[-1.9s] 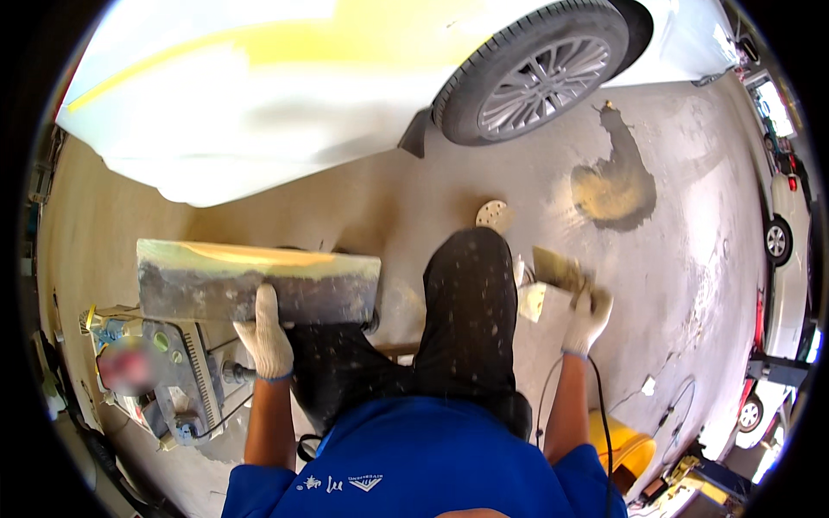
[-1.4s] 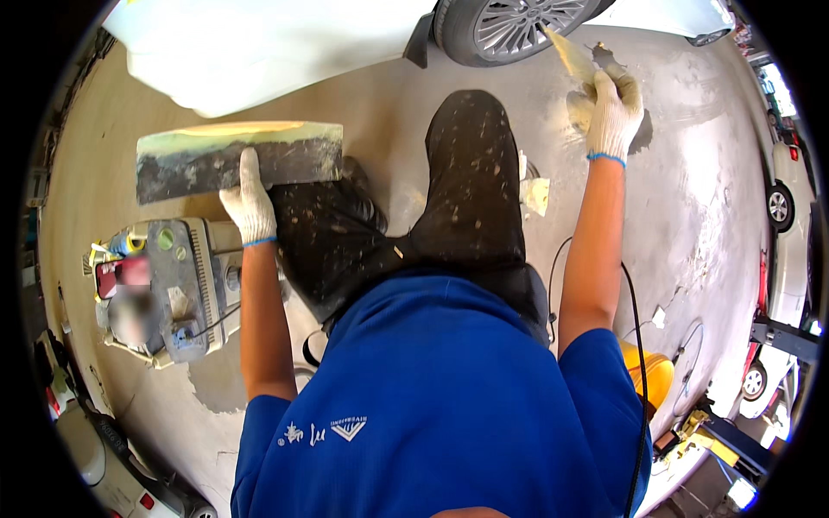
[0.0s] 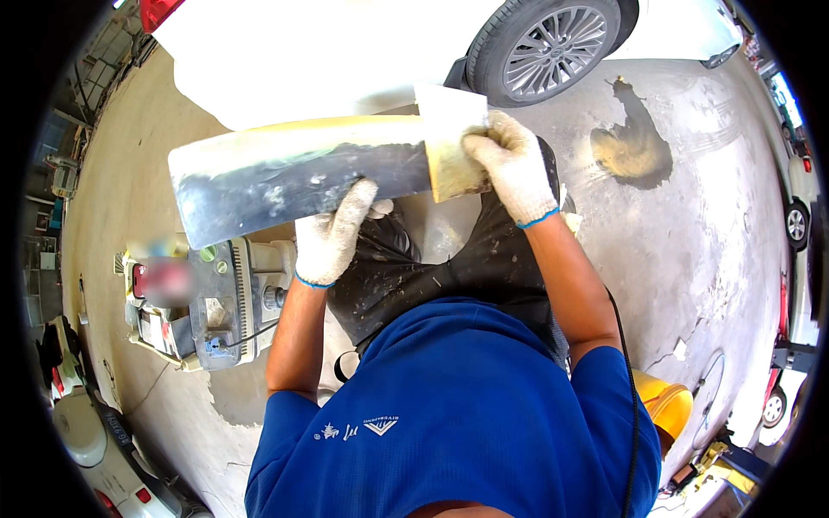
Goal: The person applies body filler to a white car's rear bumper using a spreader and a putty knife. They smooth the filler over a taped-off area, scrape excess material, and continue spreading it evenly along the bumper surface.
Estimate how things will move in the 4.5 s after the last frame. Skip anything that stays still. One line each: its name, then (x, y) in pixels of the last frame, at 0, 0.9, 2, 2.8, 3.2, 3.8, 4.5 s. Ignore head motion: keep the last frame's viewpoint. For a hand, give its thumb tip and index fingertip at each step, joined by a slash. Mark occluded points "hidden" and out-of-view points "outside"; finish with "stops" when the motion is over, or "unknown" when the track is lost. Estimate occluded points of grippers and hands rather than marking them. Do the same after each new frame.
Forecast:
long wide metal filler blade: (304, 175) (359, 137) (495, 114) (497, 92) stops
small rectangular filler spreader: (453, 142) (457, 145) (551, 275) (591, 252) (643, 193) (646, 68) (623, 47)
triangular putty knife: (571, 223) (571, 223) (571, 223) (564, 226) (601, 109) (562, 70) (532, 57)
left hand: (365, 187)/(369, 176) (372, 196)/(371, 178) (469, 149)/(466, 151) (523, 239)/(515, 239) (548, 146)/(542, 144) (549, 134)/(545, 119) (529, 124)/(524, 116)
right hand: (472, 139)/(465, 131) (474, 142)/(455, 132) (556, 276)/(550, 267) (600, 250)/(591, 246) (649, 203)/(655, 191) (661, 106)/(660, 70) (648, 81)/(636, 48)

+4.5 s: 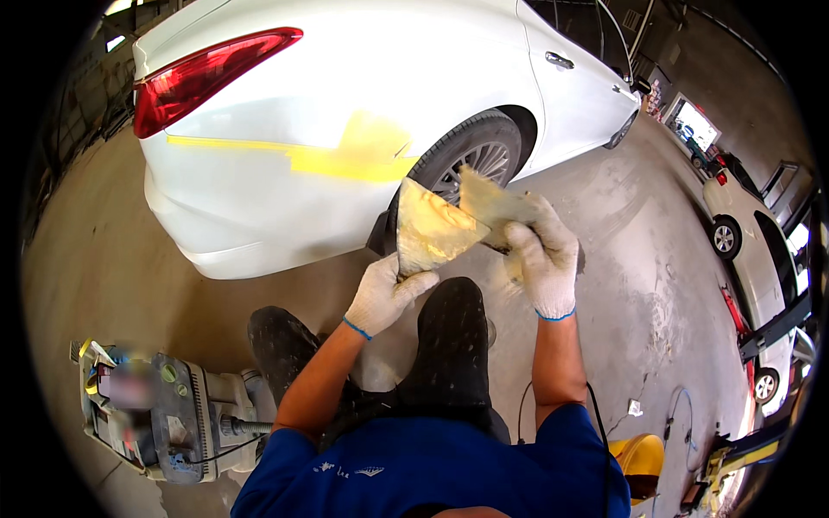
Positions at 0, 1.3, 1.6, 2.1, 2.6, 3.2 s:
small rectangular filler spreader: (492, 207) (439, 238) (442, 158) (427, 153) (401, 174) (412, 202)
triangular putty knife: (429, 231) (411, 247) (354, 193) (346, 224) (358, 222) (376, 203)
left hand: (433, 275)/(430, 267) (407, 300)/(403, 299) (328, 277)/(316, 297) (358, 289)/(343, 300) (366, 283)/(350, 293) (370, 266)/(364, 268)
right hand: (512, 227)/(503, 205) (432, 236)/(418, 233) (447, 170)/(445, 157) (432, 159)/(426, 144) (408, 192)/(394, 179) (416, 209)/(407, 197)

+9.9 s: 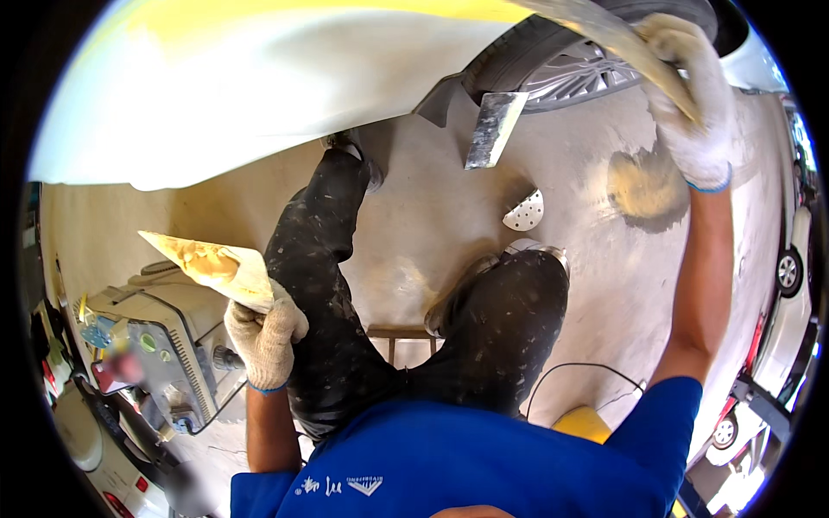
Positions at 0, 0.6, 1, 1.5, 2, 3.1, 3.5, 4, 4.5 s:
small rectangular filler spreader: (609, 45) (611, 199) (502, 259) (461, 254) (453, 241) (393, 313) (527, 316) (507, 375) (498, 503)
triangular putty knife: (223, 269) (340, 244) (387, 276) (348, 268) (340, 264) (266, 280) (282, 281) (327, 285) (98, 418)
left hand: (284, 300)/(282, 305) (369, 321)/(363, 317) (402, 369)/(398, 354) (369, 348)/(359, 350) (363, 342)/(359, 344) (317, 341)/(312, 349) (326, 338)/(324, 347) (352, 354)/(346, 329) (204, 448)/(214, 443)
right hand: (637, 62)/(654, 49) (586, 279)/(601, 234) (481, 339)/(491, 285) (458, 333)/(455, 288) (448, 322)/(443, 279) (421, 352)/(419, 332) (544, 333)/(556, 326) (533, 395)/(516, 407) (528, 495)/(526, 513)

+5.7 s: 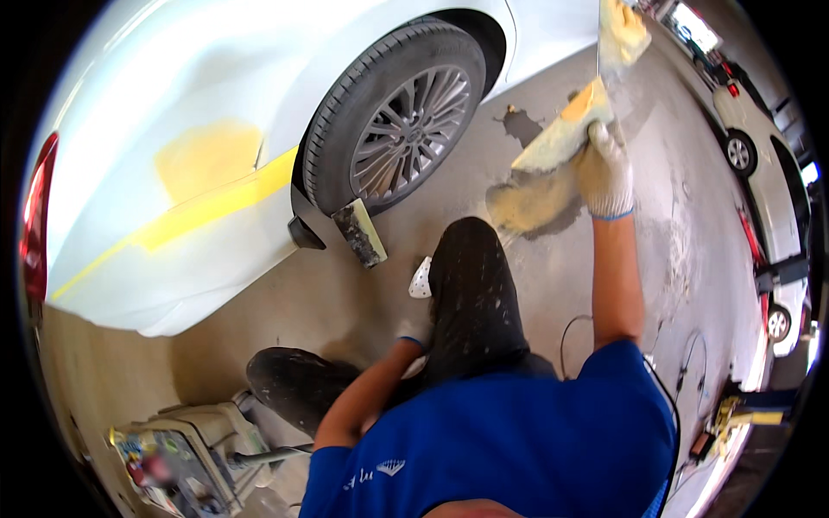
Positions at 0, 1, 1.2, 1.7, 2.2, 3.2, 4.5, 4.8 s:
long wide metal filler blade: (360, 233) (360, 233) (360, 233) (360, 233) (360, 233) hidden (352, 248) (384, 254)
small rectangular filler spreader: (563, 129) (529, 168) (493, 186) (458, 1) (456, 27) (516, 208) (516, 286) (511, 265)
triangular putty knife: (619, 45) (551, 78) (452, 80) (409, 249) (405, 247) (421, 133) (510, 267) (509, 258)
left hand: (439, 333)/(431, 328) (537, 89)/(531, 94) (496, 122)/(493, 119) (433, 275)/(437, 274) (428, 273)/(433, 274) (463, 179)/(473, 197) (356, 258)/(336, 259) (375, 262)/(366, 259)
right hand: (601, 126)/(586, 92) (555, 145)/(538, 134) (513, 150)/(493, 147) (453, 17)/(450, 4) (451, 40)/(447, 26) (542, 196)/(528, 182) (515, 302)/(507, 285) (512, 248)/(510, 232)

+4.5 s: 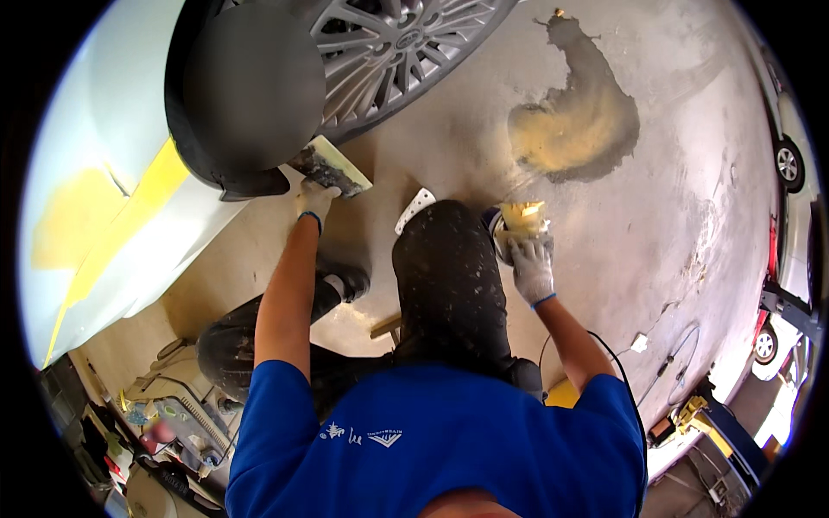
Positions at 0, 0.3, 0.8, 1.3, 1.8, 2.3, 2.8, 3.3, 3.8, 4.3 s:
long wide metal filler blade: (330, 167) (363, 187) outside hidden hidden hidden hidden outside hidden outside
left hand: (332, 184)/(310, 183) (348, 204)/(337, 198) outside unknown
right hand: (519, 264)/(514, 241) (529, 220)/(530, 198) outside unknown

